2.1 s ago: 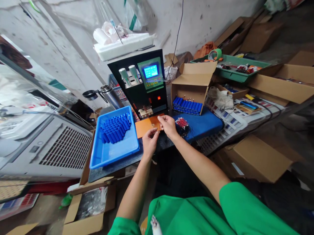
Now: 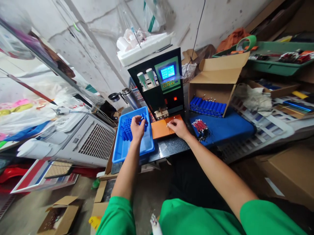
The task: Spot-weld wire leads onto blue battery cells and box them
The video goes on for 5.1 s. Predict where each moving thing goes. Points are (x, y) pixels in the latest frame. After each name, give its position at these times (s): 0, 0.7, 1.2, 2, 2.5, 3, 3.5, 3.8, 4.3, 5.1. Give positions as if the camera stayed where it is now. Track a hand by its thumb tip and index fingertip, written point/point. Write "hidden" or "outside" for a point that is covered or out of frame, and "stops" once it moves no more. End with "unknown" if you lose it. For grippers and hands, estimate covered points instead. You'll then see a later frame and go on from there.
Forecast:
blue battery cell: (140, 120) (163, 122) (163, 122) (163, 122) (163, 123) (163, 122) (163, 123) (164, 123) (167, 122) (170, 121)
red and black wire lead: (170, 124) (170, 121) (167, 119) (166, 119) (166, 121) (167, 122) (168, 123) (169, 124) (171, 124) (168, 127)
left hand: (146, 120)/(143, 117) (168, 122)/(168, 121) (167, 123)/(167, 120) (167, 123)/(167, 119) (166, 123)/(167, 120) (167, 122)/(167, 120) (168, 122)/(167, 122) (168, 123)/(167, 124) (167, 125)/(164, 121) (168, 129)/(169, 132)
right hand: (167, 123)/(169, 125) (170, 117)/(171, 120) (167, 116)/(167, 118) (165, 117)/(165, 118) (165, 117)/(165, 119) (168, 121)/(169, 123) (168, 123)/(170, 125) (169, 123)/(171, 125) (169, 121)/(173, 123) (168, 126)/(171, 127)

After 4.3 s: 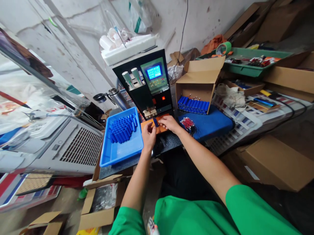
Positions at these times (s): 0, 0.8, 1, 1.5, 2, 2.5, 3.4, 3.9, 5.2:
left hand: (156, 125)/(154, 122) (157, 129)/(158, 132) (158, 129)/(158, 131) (159, 124)/(159, 122) (156, 124)/(154, 124) (156, 124)/(155, 121) (157, 123)/(157, 121) stops

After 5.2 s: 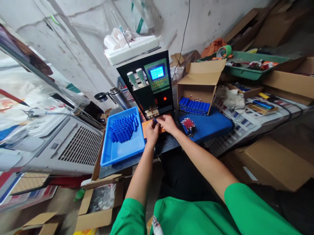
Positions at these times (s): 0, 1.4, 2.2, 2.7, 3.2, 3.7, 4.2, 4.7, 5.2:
red and black wire lead: hidden hidden hidden hidden (188, 114) (195, 103) (173, 119) (158, 131) (161, 127)
left hand: (159, 122)/(159, 121) (160, 122)/(159, 121) (161, 122)/(160, 121) (161, 122)/(160, 121) (161, 122)/(160, 121) (160, 122)/(160, 121) (170, 127)/(168, 125) (159, 131)/(159, 134) (135, 133)/(137, 125)

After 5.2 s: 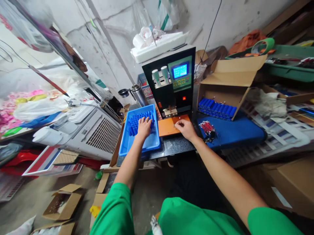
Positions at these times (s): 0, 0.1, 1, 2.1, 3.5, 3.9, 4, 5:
blue battery cell: hidden hidden (168, 119) (172, 119) (171, 120) (174, 118) stops
red and black wire lead: (178, 125) (178, 125) (180, 121) (176, 115) (175, 117) (178, 120) (178, 120) (176, 123)
left hand: (150, 127)/(153, 121) (149, 126)/(153, 120) (173, 121)/(169, 115) (177, 120)/(176, 118) (176, 120)/(175, 118) (173, 119)/(172, 117) (171, 120)/(171, 118) (175, 125)/(175, 126)
right hand: (176, 124)/(177, 125) (176, 124)/(176, 125) (181, 119)/(182, 121) (175, 114)/(176, 116) (175, 117)/(176, 119) (177, 117)/(180, 122) (178, 117)/(180, 122) (176, 123)/(176, 124)

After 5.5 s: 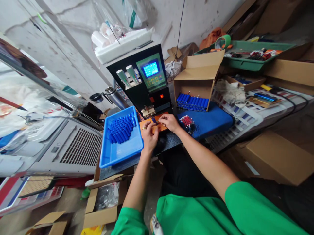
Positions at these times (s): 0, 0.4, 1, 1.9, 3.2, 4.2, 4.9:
red and black wire lead: (158, 123) (160, 122) (159, 120) (155, 117) (156, 117) hidden hidden
left hand: (157, 128)/(156, 125) (160, 128)/(157, 120) (157, 121)/(157, 120) stops
right hand: (159, 120)/(160, 122) (160, 117)/(162, 120) (159, 117)/(162, 120) (154, 116)/(156, 119) (156, 116)/(156, 118) (182, 99)/(182, 95) (185, 99)/(186, 95)

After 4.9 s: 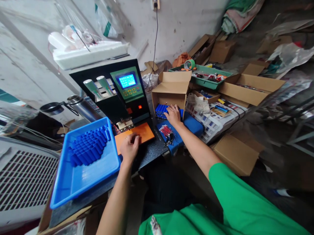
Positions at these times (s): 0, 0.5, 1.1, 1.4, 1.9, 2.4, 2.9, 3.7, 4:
red and black wire lead: hidden hidden (172, 124) (177, 116) (153, 133) (138, 145) (140, 141) (139, 139) (140, 137)
blue battery cell: hidden hidden hidden hidden hidden hidden hidden (95, 161) (116, 147)
left hand: (138, 136)/(136, 134) (138, 136)/(137, 134) (139, 136)/(137, 134) (139, 136)/(137, 134) (148, 141)/(148, 139) (139, 147)/(140, 148) (112, 154)/(112, 150) (103, 156)/(99, 157) (123, 144)/(119, 143)

